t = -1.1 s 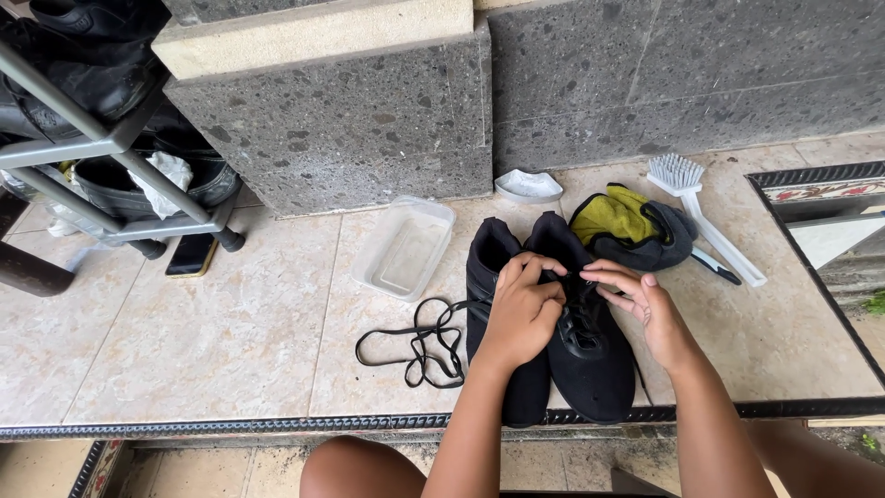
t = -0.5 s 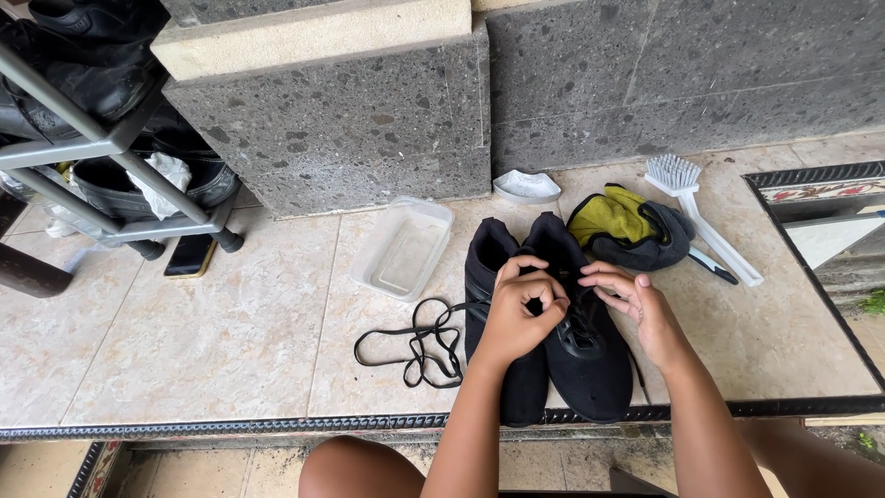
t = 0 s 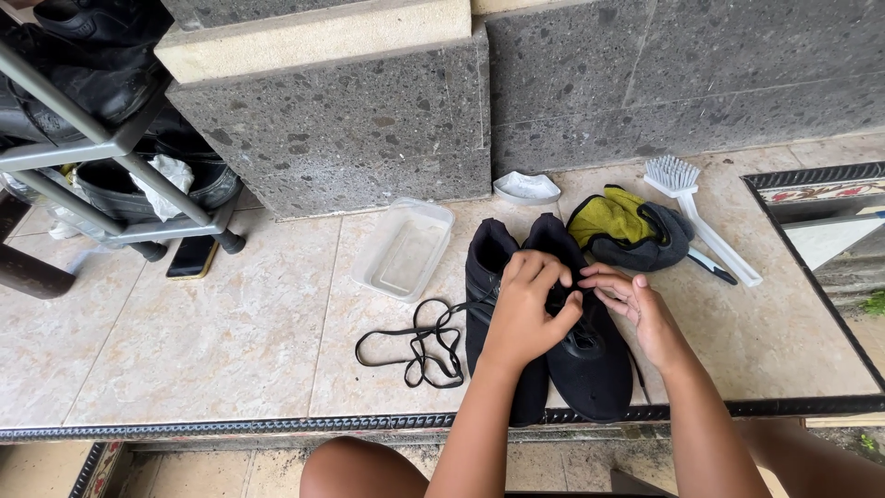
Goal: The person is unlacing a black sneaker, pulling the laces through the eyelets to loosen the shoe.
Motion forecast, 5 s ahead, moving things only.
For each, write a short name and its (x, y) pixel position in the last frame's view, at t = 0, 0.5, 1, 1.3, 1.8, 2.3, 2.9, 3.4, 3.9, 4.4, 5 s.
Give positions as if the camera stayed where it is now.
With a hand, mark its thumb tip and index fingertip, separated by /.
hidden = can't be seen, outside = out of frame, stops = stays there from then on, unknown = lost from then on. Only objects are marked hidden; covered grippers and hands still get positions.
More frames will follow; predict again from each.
black shoelace: (579, 314) (579, 313) (563, 302) (559, 295) (579, 311) (555, 298) (557, 307) (577, 314) (581, 314) (571, 311) (559, 307)
left hand: (572, 296)/(565, 295) (569, 291)/(567, 297) (514, 277)/(522, 291) (526, 273)/(516, 268) (571, 294)/(571, 294) (515, 281)/(525, 284) (490, 283)/(498, 279) (565, 306)/(567, 285) (567, 301)/(566, 303) (556, 300)/(557, 307) (511, 291)/(520, 294)
right hand: (640, 273)/(580, 284) (639, 276)/(586, 282) (644, 275)/(587, 286) (646, 274)/(587, 285) (642, 273)/(586, 286) (640, 272)/(584, 286) (636, 273)/(581, 287) (639, 273)/(583, 287) (636, 273)/(583, 287) (636, 274)/(582, 288) (601, 298)/(581, 284)

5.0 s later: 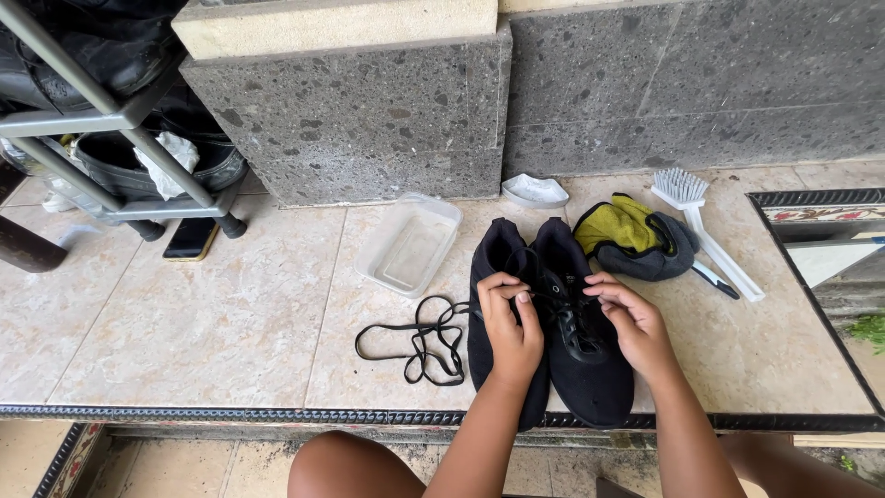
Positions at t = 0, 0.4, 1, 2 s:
left hand: (518, 292)/(527, 296) (515, 290)/(526, 294) (513, 289)/(525, 294) (504, 303)/(516, 302)

